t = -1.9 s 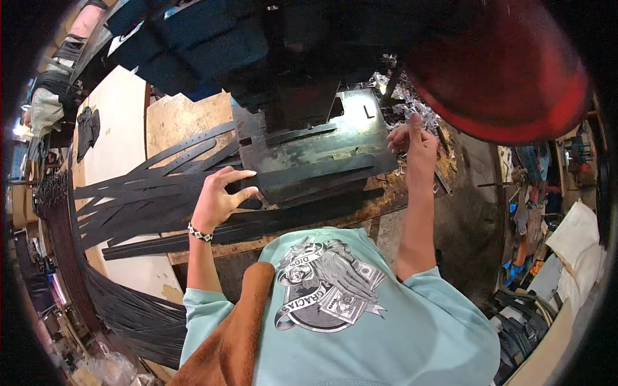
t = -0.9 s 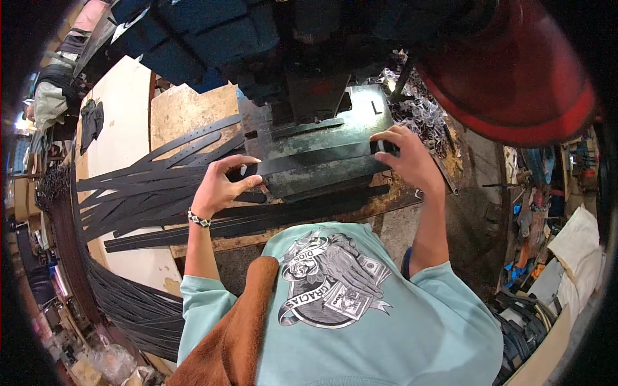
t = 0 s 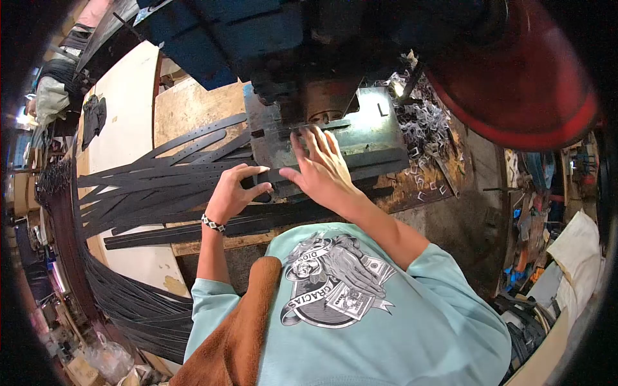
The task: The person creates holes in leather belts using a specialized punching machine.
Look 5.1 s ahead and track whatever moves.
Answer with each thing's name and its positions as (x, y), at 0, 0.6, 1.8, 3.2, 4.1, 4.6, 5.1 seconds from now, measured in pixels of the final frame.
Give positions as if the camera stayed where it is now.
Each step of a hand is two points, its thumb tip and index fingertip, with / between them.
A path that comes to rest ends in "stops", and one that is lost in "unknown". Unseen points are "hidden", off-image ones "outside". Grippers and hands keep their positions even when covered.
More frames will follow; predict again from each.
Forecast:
black leather belt: (256, 178) (248, 173) (223, 137) (246, 130) stops
left hand: (268, 187)/(262, 171) (257, 183)/(252, 163) (228, 142)/(227, 132) (255, 136)/(250, 123) stops
right hand: (284, 169)/(297, 137) (322, 175)/(321, 150) (346, 145)/(356, 116) (373, 139)/(376, 127) (437, 105)/(410, 128) (383, 127)/(375, 136) (362, 108)/(364, 114)

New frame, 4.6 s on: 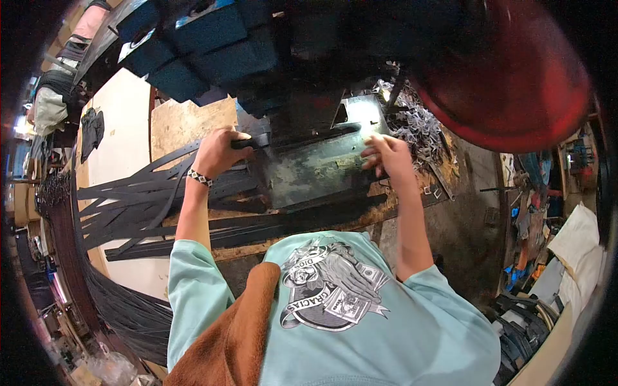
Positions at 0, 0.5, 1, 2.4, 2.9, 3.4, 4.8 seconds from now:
black leather belt: (239, 144) (239, 143) (239, 144) (233, 144) (214, 158) (214, 209) (157, 228)
left hand: (248, 151)/(242, 139) (249, 151)/(242, 141) (246, 150)/(243, 139) (247, 149)/(245, 136) (229, 166)/(229, 152) (238, 215)/(232, 197) (193, 222)/(190, 214)
right hand: (372, 135)/(366, 144) (351, 117)/(353, 123) (350, 115)/(351, 122) (351, 120)/(354, 122) (353, 145)/(355, 150) (376, 199)/(379, 200) (350, 217)/(355, 205)

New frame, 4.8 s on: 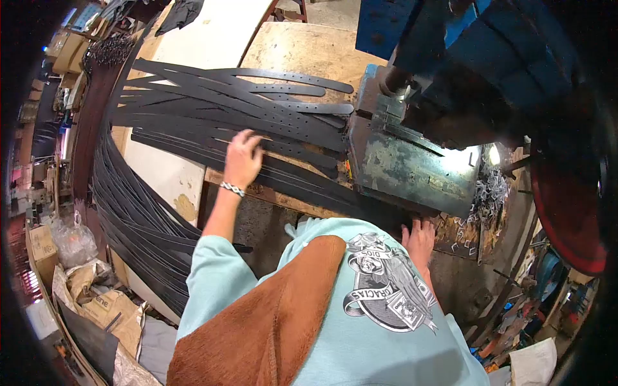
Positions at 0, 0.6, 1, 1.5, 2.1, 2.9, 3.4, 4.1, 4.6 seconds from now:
black leather belt: (259, 171) (287, 171) (343, 171) (371, 141) (362, 104) (367, 108) (372, 109) (362, 108) (371, 109)
left hand: (258, 148)/(259, 138) (362, 211)/(369, 168) (370, 183)/(373, 169) (389, 162)/(393, 145) (371, 113)/(375, 103) (379, 120)/(380, 108) stops
right hand: (404, 228)/(413, 221) (443, 227)/(451, 219) (456, 225)/(461, 212) (467, 195)/(476, 181) (438, 174)/(458, 154) (433, 172)/(452, 153) (467, 176)/(472, 168) (524, 190)/(491, 187) (470, 153)/(475, 148)

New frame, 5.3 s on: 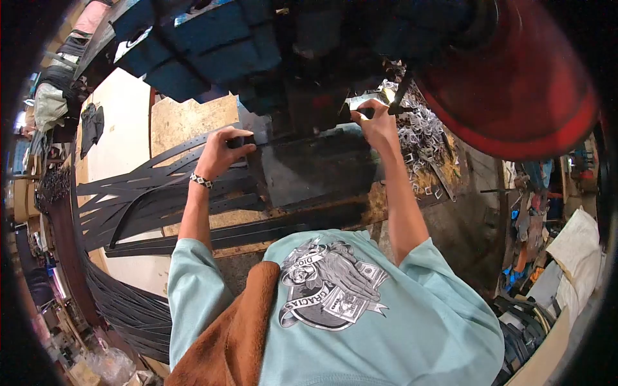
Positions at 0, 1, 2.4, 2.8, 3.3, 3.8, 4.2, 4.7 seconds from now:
black leather belt: (236, 142) (225, 138) (230, 140) (227, 138) (222, 135) (206, 183) (220, 201) (194, 216)
left hand: (251, 147)/(249, 135) (252, 146)/(248, 136) (252, 144)/(246, 140) (253, 145)/(248, 135) (245, 140)/(243, 136) (221, 190)/(217, 180) (236, 199)/(235, 195) (192, 203)/(191, 211)
right hand: (350, 113)/(363, 109) (350, 113)/(356, 128) (355, 113)/(359, 115) (352, 112)/(358, 119) (358, 120)/(359, 124) (355, 175)/(354, 181) (370, 190)/(367, 192) (305, 232)/(312, 232)

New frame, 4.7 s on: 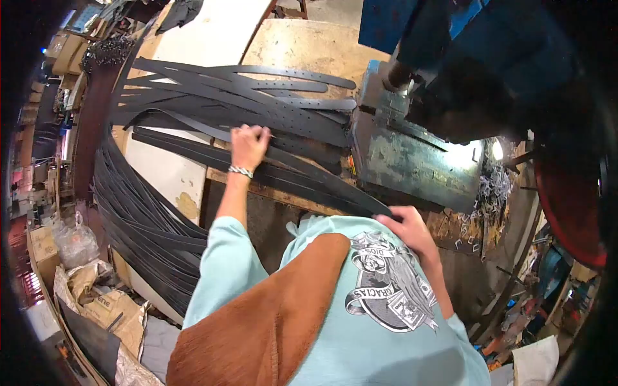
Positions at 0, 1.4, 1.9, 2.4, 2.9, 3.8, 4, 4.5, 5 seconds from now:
black leather belt: (249, 142) (222, 136) (222, 136) (222, 136) hidden hidden hidden hidden hidden
black leather belt: (257, 172) (257, 172) (287, 169) (332, 117) (326, 89) (337, 94) stops
left hand: (269, 129)/(261, 136) (240, 141)/(216, 134) (306, 154)/(298, 139) (379, 138)/(383, 121) (363, 107)/(364, 93) (377, 112)/(377, 98) stops
right hand: (378, 219)/(380, 221) (387, 227)/(397, 214) (407, 226)/(413, 208) (463, 176)/(473, 163) (442, 169)/(463, 150) (439, 165)/(461, 148) (444, 166)/(463, 150) (489, 186)/(486, 180) (520, 167)/(496, 181)

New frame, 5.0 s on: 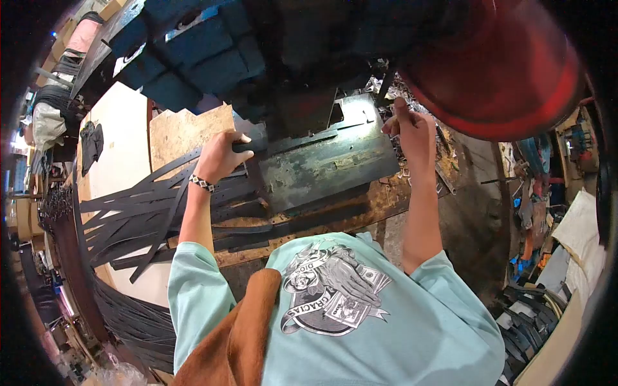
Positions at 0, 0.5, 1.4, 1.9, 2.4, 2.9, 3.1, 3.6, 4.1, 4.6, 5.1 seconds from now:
black leather belt: (239, 147) (240, 147) (221, 151) (224, 153) (214, 151) (215, 150) (217, 148) (222, 192) (182, 248) (167, 234) (167, 234)
black leather belt: (228, 242) (228, 242) (228, 242) (228, 242) (228, 242) (228, 242) (228, 242) (228, 242) (228, 242) (228, 242) (218, 252)
left hand: (248, 154)/(245, 141) (248, 156)/(244, 143) (237, 156)/(228, 147) (239, 160)/(231, 151) (233, 155)/(225, 147) (235, 157)/(228, 149) (234, 154)/(227, 147) (181, 212)/(184, 198) (85, 265)/(71, 253) (200, 227)/(179, 216) (200, 230)/(181, 217)
right hand: (399, 97)/(389, 128) (369, 122)/(371, 115) (348, 114)/(358, 114) (347, 118)/(353, 120) (349, 111)/(356, 113) (339, 117)/(348, 125) (345, 114)/(347, 123) (361, 162)/(363, 172) (356, 203)/(359, 209) (319, 227)/(317, 212) (332, 234)/(328, 220)

